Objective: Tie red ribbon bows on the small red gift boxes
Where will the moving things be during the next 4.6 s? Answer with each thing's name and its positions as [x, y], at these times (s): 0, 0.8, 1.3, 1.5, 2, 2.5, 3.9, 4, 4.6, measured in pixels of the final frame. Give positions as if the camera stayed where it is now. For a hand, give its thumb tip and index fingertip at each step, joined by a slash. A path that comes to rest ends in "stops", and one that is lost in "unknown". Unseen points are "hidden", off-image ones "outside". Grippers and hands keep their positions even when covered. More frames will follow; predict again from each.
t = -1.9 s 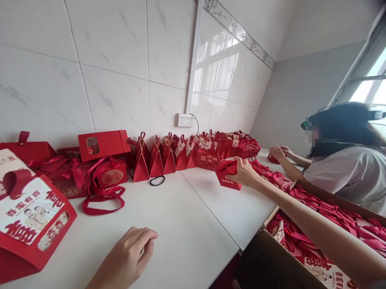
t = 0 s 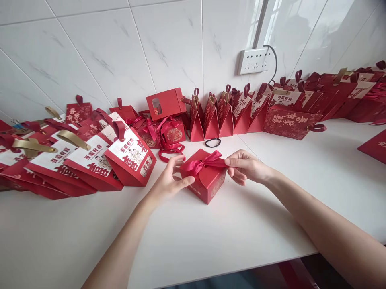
small red gift box with ribbon: [204, 176] [202, 174] [201, 180] [200, 180] [211, 184] [210, 186] [202, 187] [203, 187] [206, 191]
left hand: [193, 178]/[186, 159] [175, 159]/[175, 170] [179, 164]/[173, 176] [174, 159]/[179, 169] [194, 181]/[190, 176] [195, 181]/[194, 179] [185, 173]/[170, 197] [188, 181]/[171, 199] [119, 160]/[118, 180]
right hand: [223, 163]/[232, 177] [223, 173]/[231, 184] [224, 186]/[225, 196] [225, 151]/[228, 178] [215, 158]/[215, 160] [218, 154]/[222, 163] [212, 167]/[228, 178] [214, 171]/[228, 180] [268, 125]/[278, 144]

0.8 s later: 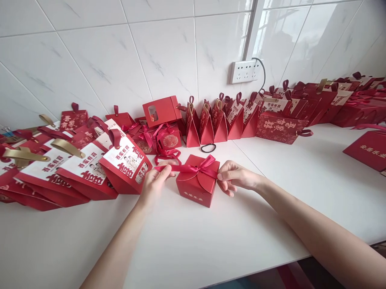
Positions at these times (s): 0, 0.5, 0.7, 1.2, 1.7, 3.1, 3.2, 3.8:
small red gift box with ribbon: [198, 181] [197, 186] [196, 186] [207, 190] [206, 192] [198, 193] [199, 194] [201, 197]
left hand: [170, 166]/[171, 177] [174, 171]/[169, 183] [169, 166]/[175, 176] [189, 187]/[186, 182] [190, 188]/[190, 185] [180, 180]/[166, 204] [183, 188]/[167, 207] [115, 169]/[112, 188]
right hand: [217, 179]/[226, 190] [219, 192]/[220, 202] [218, 157]/[223, 183] [209, 164]/[210, 166] [212, 161]/[217, 169] [207, 173]/[223, 184] [209, 177]/[223, 185] [258, 132]/[269, 149]

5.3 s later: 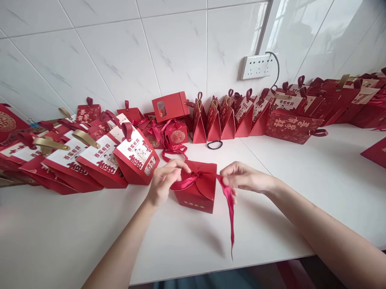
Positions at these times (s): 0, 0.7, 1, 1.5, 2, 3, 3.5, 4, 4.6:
small red gift box with ribbon: [196, 187] [205, 197] [205, 202] [203, 192] [206, 202] [220, 210] [231, 228] [221, 225] [229, 254]
left hand: [180, 169]/[177, 189] [198, 183]/[202, 183] [201, 187]/[204, 190] [204, 189]/[200, 189] [195, 179]/[199, 184] [205, 183]/[207, 188] [220, 201]/[219, 203] [181, 169]/[181, 174] [138, 161]/[138, 151]
right hand: [222, 182]/[227, 191] [205, 183]/[206, 187] [206, 183]/[209, 191] [210, 186]/[210, 191] [207, 183]/[208, 186] [219, 192]/[223, 194] [230, 210]/[236, 208] [229, 210]/[239, 208] [246, 191]/[242, 195]

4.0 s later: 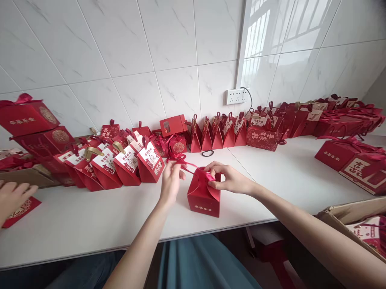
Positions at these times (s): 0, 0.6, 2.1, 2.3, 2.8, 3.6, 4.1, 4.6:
small red gift box with ribbon: [204, 193] [203, 194] [187, 201] [188, 199] [190, 203] [189, 208] [191, 211] [192, 203]
left hand: [181, 162]/[181, 166] [162, 152]/[159, 150] [175, 129]/[176, 137] [178, 132]/[178, 139] [189, 136]/[187, 142] [185, 166]/[190, 140] [173, 139]/[176, 149] [178, 141]/[184, 150]
right hand: [209, 184]/[215, 184] [210, 164]/[211, 169] [184, 140]/[190, 145] [185, 139]/[190, 144] [180, 146]/[188, 150] [175, 153]/[178, 145] [174, 148]/[185, 153] [180, 167]/[190, 161]

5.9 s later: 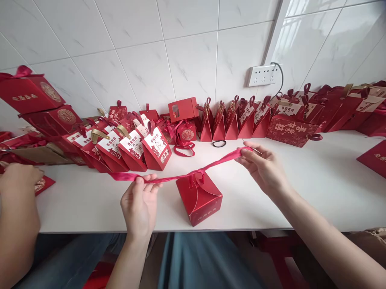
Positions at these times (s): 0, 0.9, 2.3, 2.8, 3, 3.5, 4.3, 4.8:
small red gift box with ribbon: [199, 197] [202, 194] [206, 183] [207, 184] [206, 184] [207, 186] stops
left hand: [141, 175]/[149, 180] [186, 187]/[179, 199] [183, 191]/[184, 193] [187, 186]/[176, 187] [187, 185]/[180, 189] [188, 192]/[184, 193] [186, 194]/[183, 194] [185, 192]/[183, 194]
right hand: [242, 149]/[244, 144] [213, 174]/[220, 185] [228, 181]/[231, 204] [226, 184]/[236, 202] [226, 184]/[230, 202] [225, 186]/[231, 203] [228, 187]/[236, 203] [228, 185]/[239, 201]

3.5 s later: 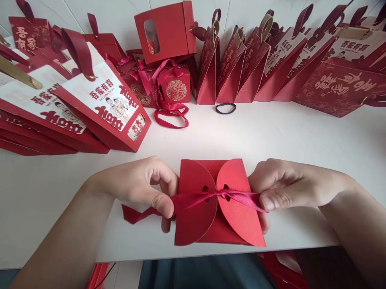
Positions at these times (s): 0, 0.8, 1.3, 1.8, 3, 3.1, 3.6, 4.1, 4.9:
left hand: [178, 219]/[167, 217] [171, 219]/[166, 214] [170, 217]/[166, 212] [170, 217]/[165, 212] [171, 214]/[170, 208] stops
right hand: [264, 212]/[269, 240] [264, 205]/[269, 228] [264, 202]/[277, 226] [262, 203]/[275, 226] [257, 202]/[261, 222] stops

